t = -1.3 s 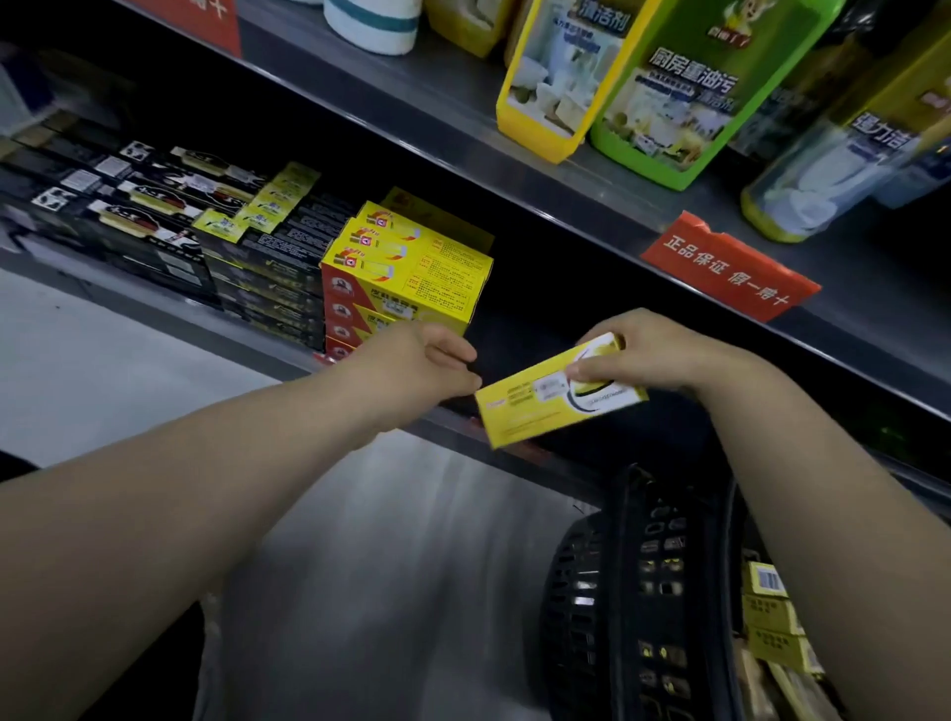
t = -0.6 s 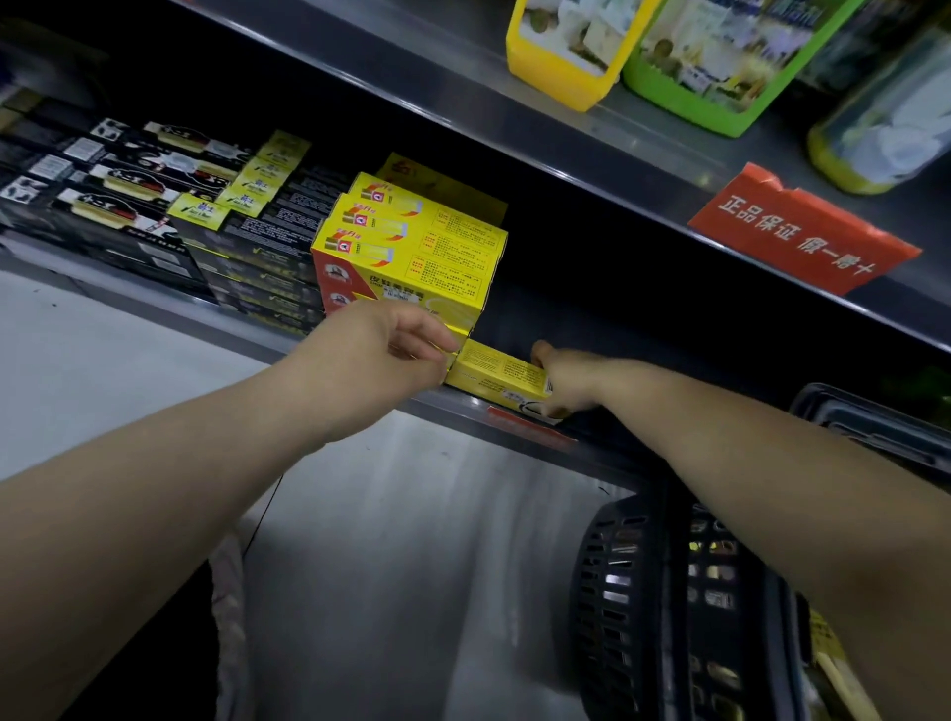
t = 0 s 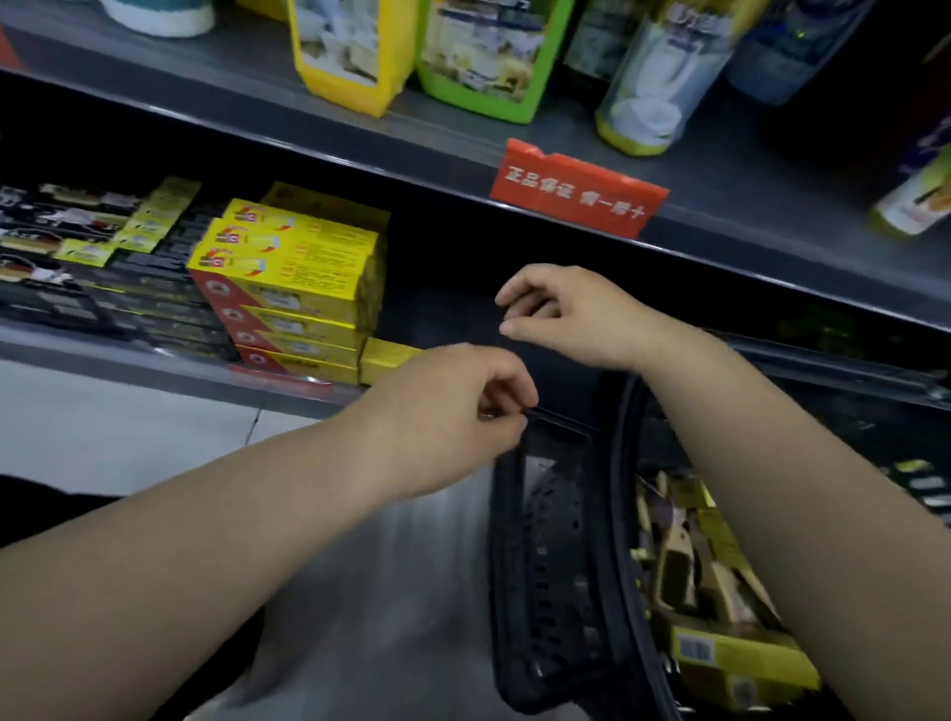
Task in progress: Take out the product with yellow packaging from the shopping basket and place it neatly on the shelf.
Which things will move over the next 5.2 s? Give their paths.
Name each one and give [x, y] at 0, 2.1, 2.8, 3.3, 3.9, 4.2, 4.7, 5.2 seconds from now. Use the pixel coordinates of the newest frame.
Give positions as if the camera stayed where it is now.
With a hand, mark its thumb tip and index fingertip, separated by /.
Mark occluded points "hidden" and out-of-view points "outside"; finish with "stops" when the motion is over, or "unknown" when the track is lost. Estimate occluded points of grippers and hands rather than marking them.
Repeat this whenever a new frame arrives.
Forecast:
yellow shoe polish box: [740, 656] hidden hidden [735, 504] [739, 473] [643, 445] [416, 373] [299, 322]
yellow shoe polish box: hidden [690, 648] [715, 665] [681, 645] [801, 468] [678, 440] [515, 359] [471, 301]

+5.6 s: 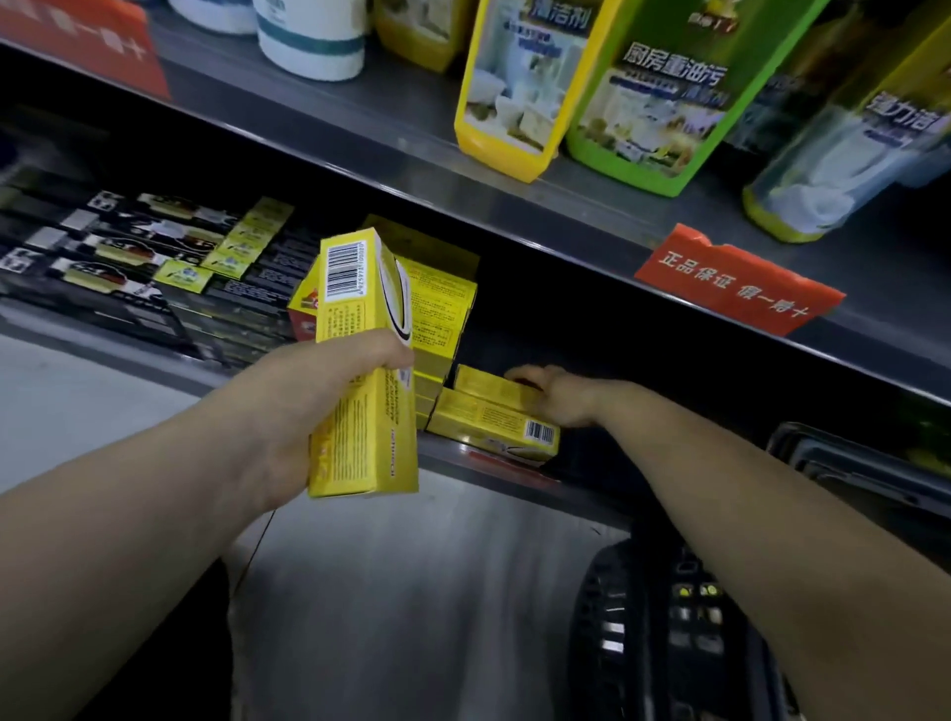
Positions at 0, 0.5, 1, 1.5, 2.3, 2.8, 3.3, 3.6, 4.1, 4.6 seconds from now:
yellow shoe polish box: [364, 364] [381, 374] [470, 423] [570, 419] [494, 363] [523, 375] stops
yellow shoe polish box: [826, 636] [826, 636] [826, 636] [826, 636] [826, 636] [826, 636] [806, 622] [783, 606] [796, 600] [779, 608]
left hand: [396, 354]/[377, 330] [418, 366]/[395, 341] [500, 443]/[505, 460] [494, 426]/[482, 375] [487, 425]/[489, 414] [806, 592]/[812, 557] outside outside outside/[923, 609] outside
right hand: [514, 407]/[501, 371] [527, 453]/[512, 371] [500, 442]/[521, 266] [575, 416]/[575, 385] [520, 388]/[518, 348] [715, 444]/[697, 412] [875, 696]/[873, 647] [858, 661]/[848, 610] outside/[939, 579] outside

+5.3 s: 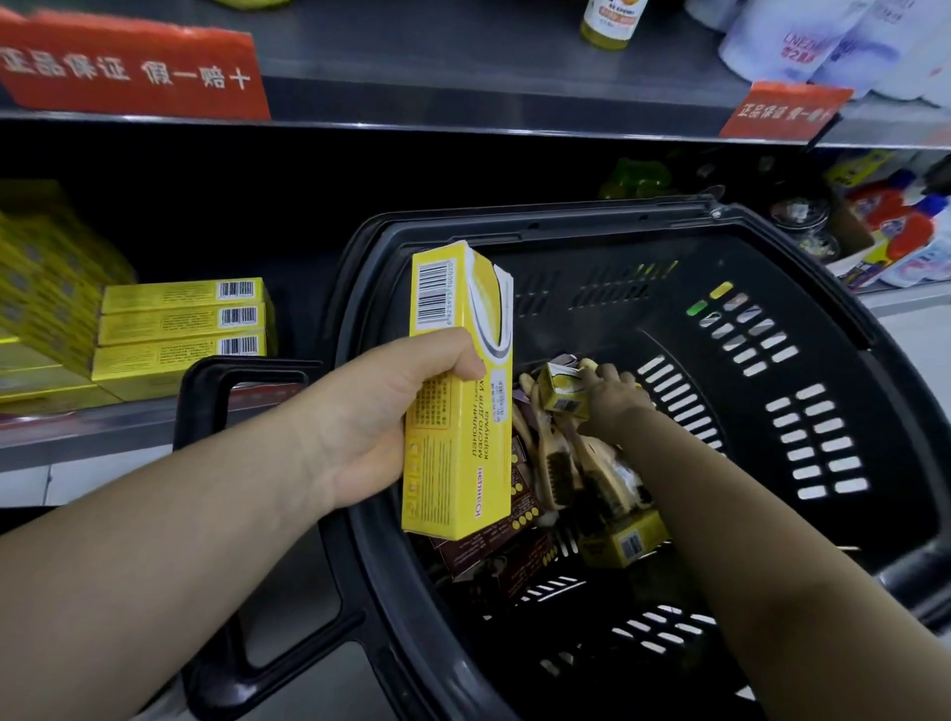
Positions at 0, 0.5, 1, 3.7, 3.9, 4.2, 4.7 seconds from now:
yellow shoe polish box: [459, 389] [458, 387] [298, 351] hidden hidden hidden outside
yellow shoe polish box: [565, 387] [555, 408] [503, 327] [211, 246] [216, 260] [175, 269] [177, 269]
left hand: [503, 416]/[519, 368] [493, 367]/[516, 349] [365, 298]/[370, 343] unknown
right hand: [566, 427]/[585, 367] [550, 398]/[528, 371] [494, 215]/[466, 181] [245, 241]/[229, 200] [256, 273]/[250, 235] [222, 280]/[213, 260] [26, 307]/outside

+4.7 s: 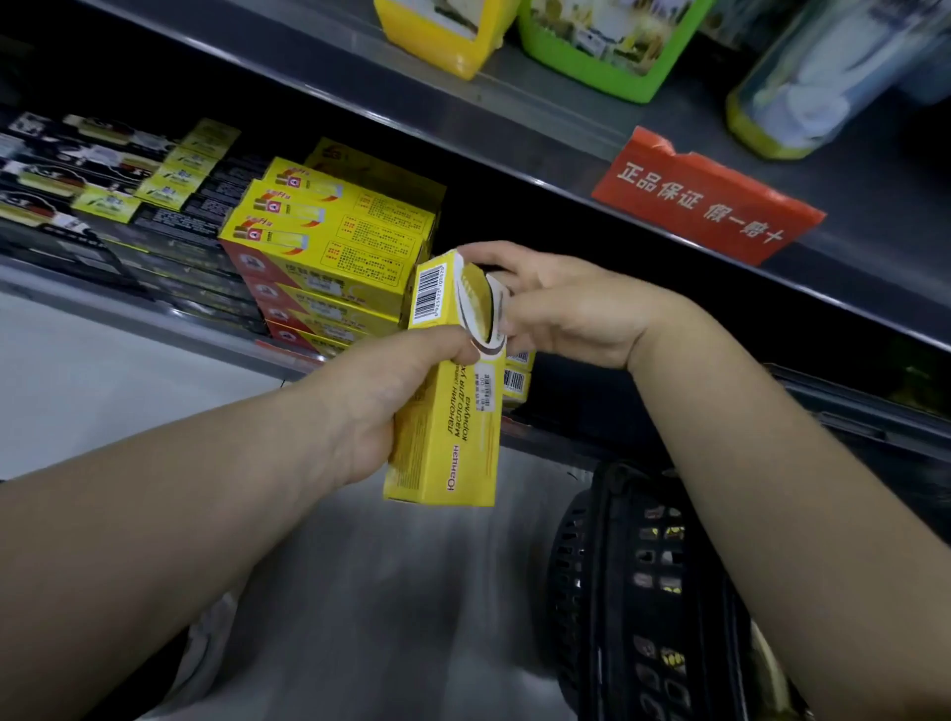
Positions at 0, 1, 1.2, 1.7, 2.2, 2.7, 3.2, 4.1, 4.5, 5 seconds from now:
yellow shoe polish box: [450, 381] [540, 259] [511, 261] [483, 265] stops
yellow shoe polish box: outside outside outside outside outside outside outside outside outside [734, 489]
left hand: [472, 383]/[470, 402] [485, 363]/[503, 349] [496, 372]/[510, 367] [554, 368]/[564, 367] [824, 596]/[859, 582] [872, 720]/[880, 708] outside/[865, 702] [944, 592]/[933, 589] outside/[885, 539] [600, 364]/[580, 345]
right hand: [481, 336]/[440, 267] [565, 246]/[575, 234] [536, 259]/[543, 246] [515, 294]/[519, 273] [807, 509]/[801, 481] outside/[747, 711] [722, 718]/[716, 697] outside outside/[912, 550] [729, 443]/[687, 437]

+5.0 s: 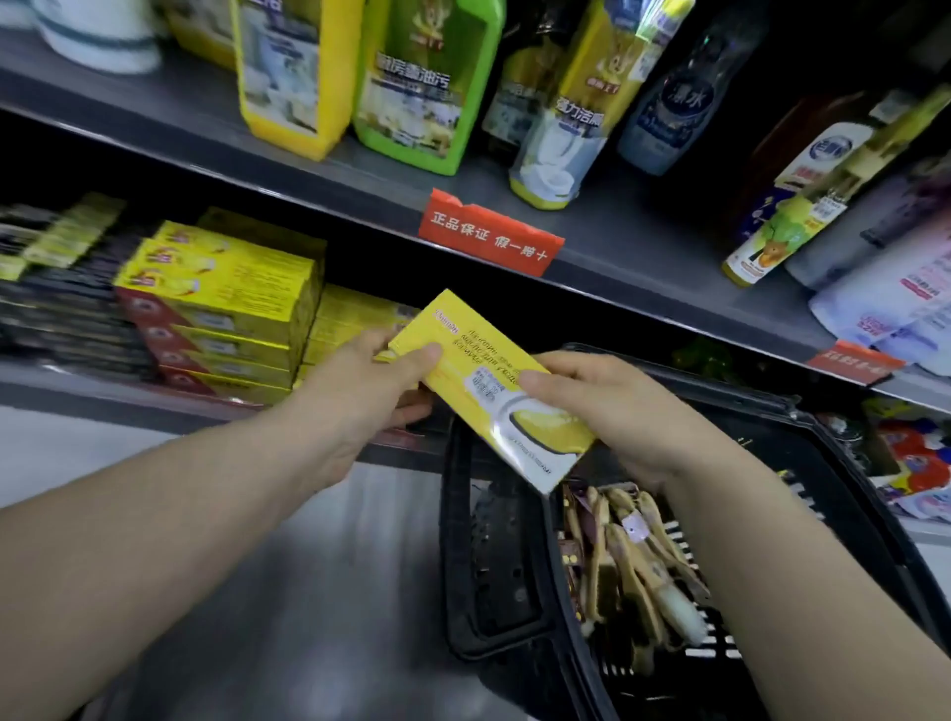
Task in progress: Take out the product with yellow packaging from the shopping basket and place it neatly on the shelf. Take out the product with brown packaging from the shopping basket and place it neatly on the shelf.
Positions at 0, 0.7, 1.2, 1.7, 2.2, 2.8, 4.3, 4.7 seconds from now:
yellow shoe polish box: [495, 389] [381, 369] [364, 374] [366, 376] [396, 376] [318, 359] stops
brown shoe polish box: hidden hidden hidden hidden hidden hidden [658, 506] [637, 440]
brown shoe polish box: hidden hidden hidden hidden hidden hidden [582, 555] [599, 546]
left hand: [434, 344]/[427, 339] [259, 356]/[273, 335] [254, 357]/[272, 346] [268, 360]/[285, 349] [338, 368]/[355, 363] [681, 534]/[693, 528] [688, 485]/[662, 482] [653, 436]/[624, 404]
right hand: [513, 379]/[496, 385] [388, 381]/[387, 340] [387, 396]/[383, 351] [395, 396]/[388, 353] [401, 390]/[396, 344] [618, 521]/[615, 514] [683, 486]/[723, 436] unknown

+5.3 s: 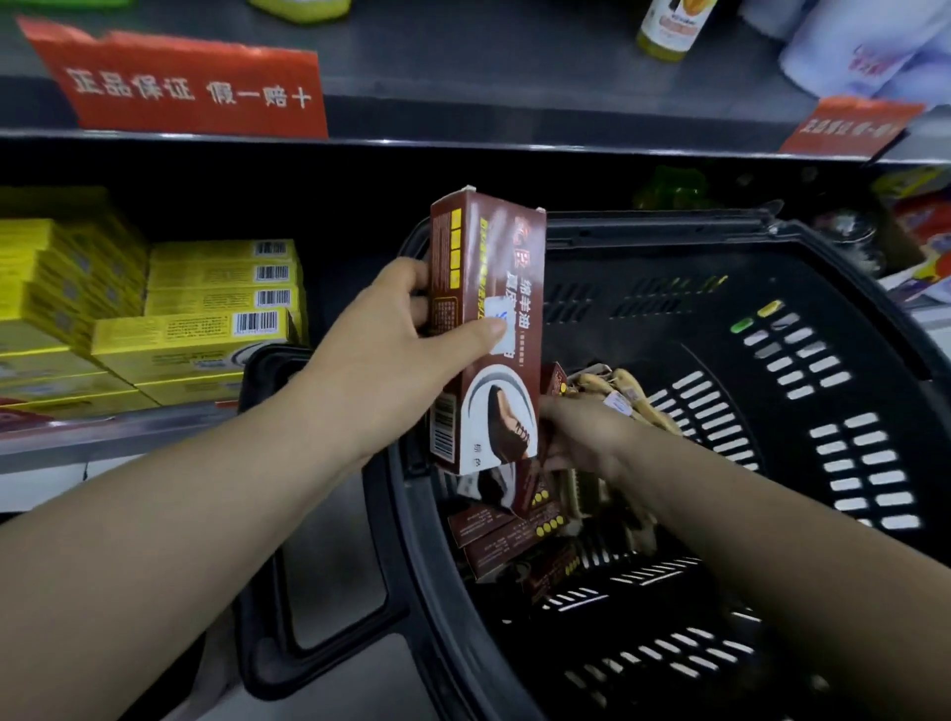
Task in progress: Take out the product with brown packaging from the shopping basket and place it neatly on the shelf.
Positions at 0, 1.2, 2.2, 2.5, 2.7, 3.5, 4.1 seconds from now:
brown shoe polish box: [487, 330] [161, 337] [263, 315] [372, 303] [369, 315] [351, 352] hidden
brown shoe polish box: [523, 464] outside outside [5, 353] outside [22, 346] [60, 291]
black plastic shopping basket: [669, 476] [622, 475] [606, 445] stops
left hand: [503, 317]/[470, 281] [115, 294]/[118, 291] [151, 306]/[171, 326] [117, 306]/[114, 305] [104, 300]/[89, 290] [128, 302]/[112, 289] [212, 283]/[234, 292]
right hand: [522, 412]/[508, 420] [329, 312]/[321, 299] [245, 283]/[243, 326] [361, 308]/[380, 261] [391, 330]/[368, 281] [370, 363]/[345, 317] [245, 288]/[250, 301]

